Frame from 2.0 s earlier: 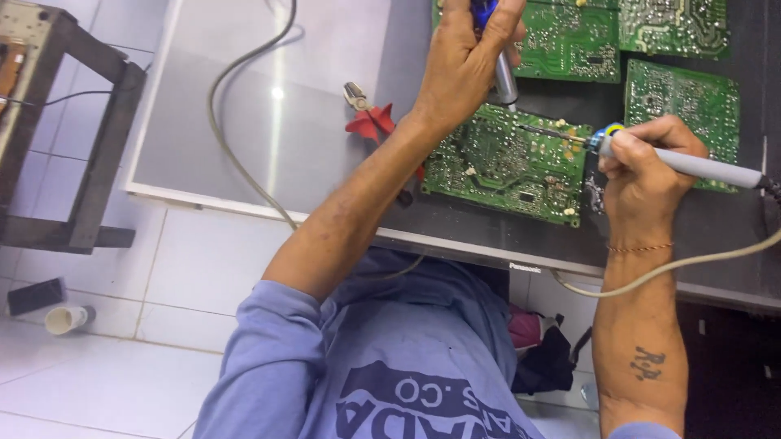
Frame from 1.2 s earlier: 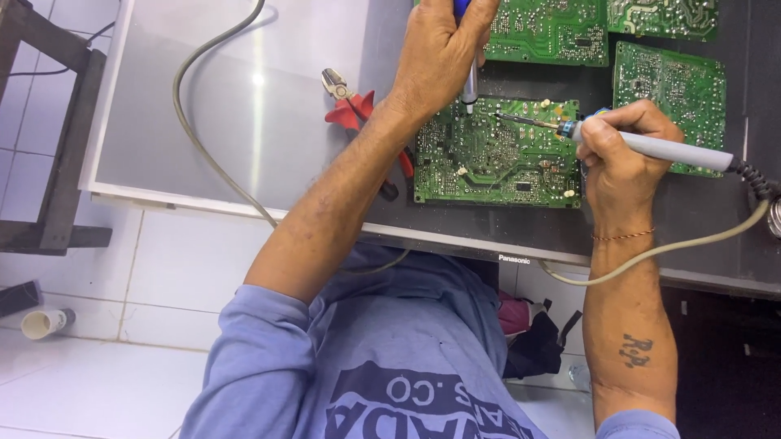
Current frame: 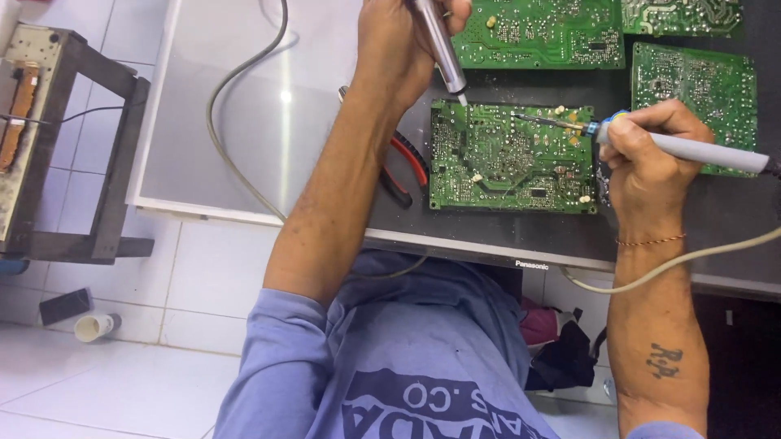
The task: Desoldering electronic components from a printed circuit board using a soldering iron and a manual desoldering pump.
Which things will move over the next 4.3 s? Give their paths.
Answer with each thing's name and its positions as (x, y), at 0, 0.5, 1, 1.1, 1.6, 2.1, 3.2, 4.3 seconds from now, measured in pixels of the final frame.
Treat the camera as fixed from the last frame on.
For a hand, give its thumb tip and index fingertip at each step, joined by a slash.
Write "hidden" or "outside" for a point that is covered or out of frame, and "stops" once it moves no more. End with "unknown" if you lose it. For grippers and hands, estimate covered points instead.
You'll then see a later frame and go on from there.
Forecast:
blue and silver desoldering pump: (427, 15) (448, 36) (466, 55) (469, 58) (427, 85) (426, 81) (433, 89) (433, 86)

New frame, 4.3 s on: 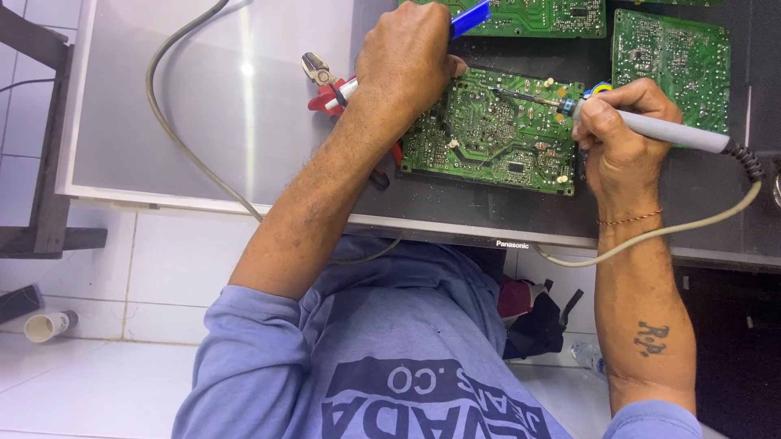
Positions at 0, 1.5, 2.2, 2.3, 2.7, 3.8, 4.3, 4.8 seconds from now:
blue and silver desoldering pump: (409, 55) (407, 58) (408, 57) (407, 57) (406, 59) hidden (492, 23) (491, 24)

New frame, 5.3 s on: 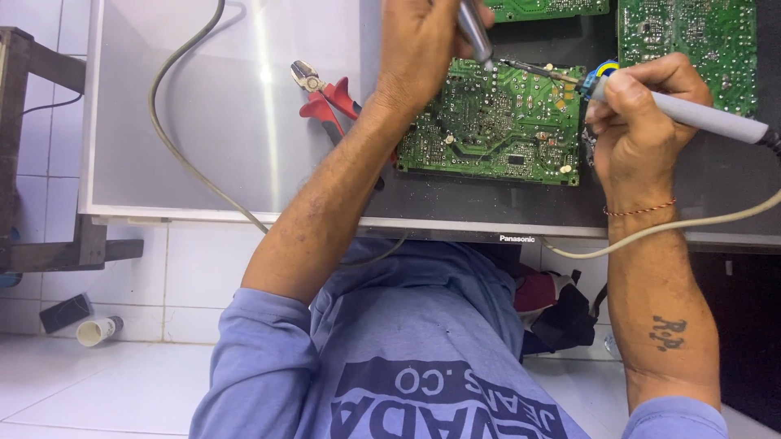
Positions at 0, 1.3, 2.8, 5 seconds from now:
grey soldering iron: (637, 98) (618, 98) stops
blue and silver desoldering pump: (464, 10) (453, 13) (451, 12) outside
left hand: outside/(475, 1) outside/(468, 15) outside outside
right hand: (614, 77)/(624, 87) (587, 81)/(600, 89) stops

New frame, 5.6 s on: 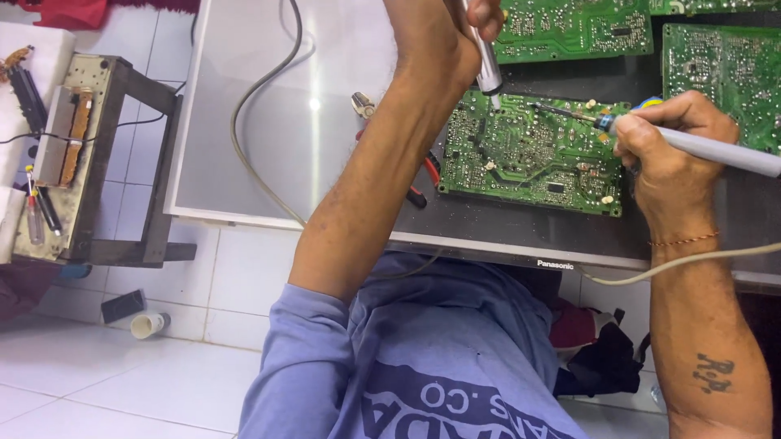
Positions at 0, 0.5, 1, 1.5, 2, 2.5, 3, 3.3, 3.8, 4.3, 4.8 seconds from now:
blue and silver desoldering pump: (466, 23) (468, 21) (498, 10) (505, 32) (506, 39) (506, 37) (503, 38) (502, 36) (503, 40) (503, 40) (507, 25)
right hand: (623, 119)/(639, 125) (619, 119)/(633, 127) (617, 119)/(630, 126) (620, 119)/(634, 127) (617, 119)/(628, 125) (620, 120)/(632, 127) (619, 119)/(632, 127) (619, 119)/(632, 126) (612, 125)/(625, 125) (611, 121)/(624, 121) (611, 119)/(626, 115)

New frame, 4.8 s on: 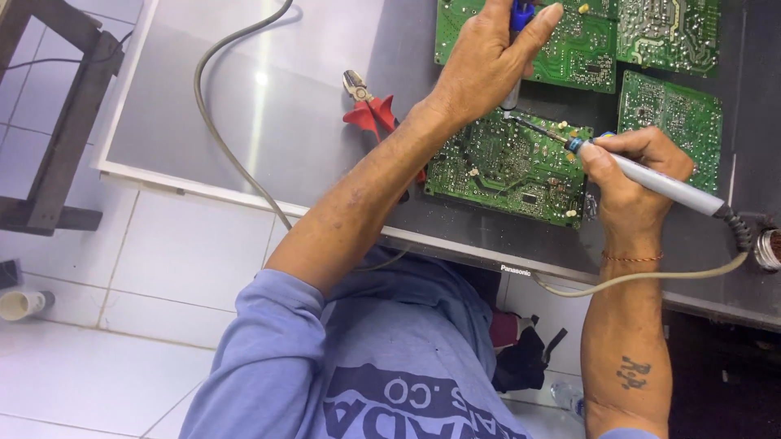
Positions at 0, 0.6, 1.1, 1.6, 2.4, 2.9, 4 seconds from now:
grey soldering iron: (620, 163) (618, 163) (633, 160) (630, 166) (628, 165) (628, 166) (616, 191)
blue and silver desoldering pump: (517, 37) (509, 51) (511, 49) (511, 52) (509, 51) (510, 53) (520, 51)
left hand: (553, 20)/outside (544, 20)/(528, 59) (542, 14)/(528, 50) (537, 15)/(524, 58) (537, 15)/(521, 62) (535, 19)/(520, 61) (557, 23)/(544, 36)
right hand: (587, 144)/(599, 142) (583, 143)/(597, 143) (608, 141)/(615, 153) (605, 143)/(614, 153) (604, 143)/(613, 156) (605, 143)/(611, 156) (593, 165)/(601, 174)

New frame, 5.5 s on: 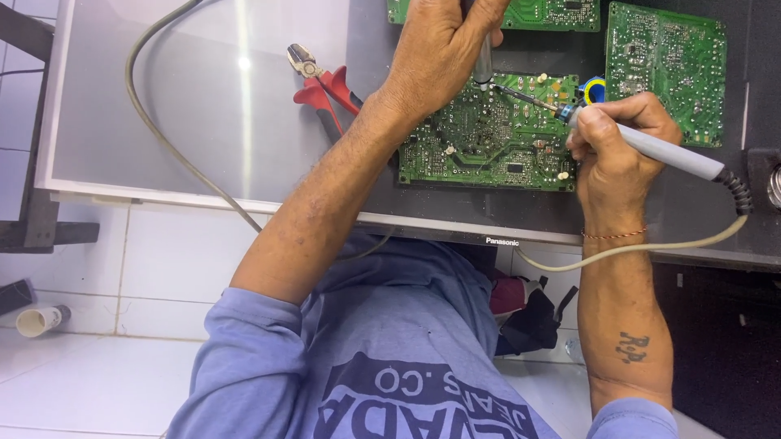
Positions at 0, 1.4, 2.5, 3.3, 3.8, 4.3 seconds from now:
grey soldering iron: (614, 132) (640, 141) (640, 136) (638, 137) (648, 149) (622, 147)
blue and silver desoldering pump: (476, 22) (481, 25) (402, 22) (377, 45) (383, 53) (382, 52)
left hand: outside/(501, 9) outside/(498, 17) outside/(423, 32) (427, 65)/(410, 41) (431, 60)/(421, 25) (435, 60)/(419, 33)
right hand: (587, 110)/(595, 119) (613, 118)/(623, 129) (604, 113)/(617, 121) (608, 119)/(621, 127) (615, 129)/(625, 133) (598, 130)/(605, 128)

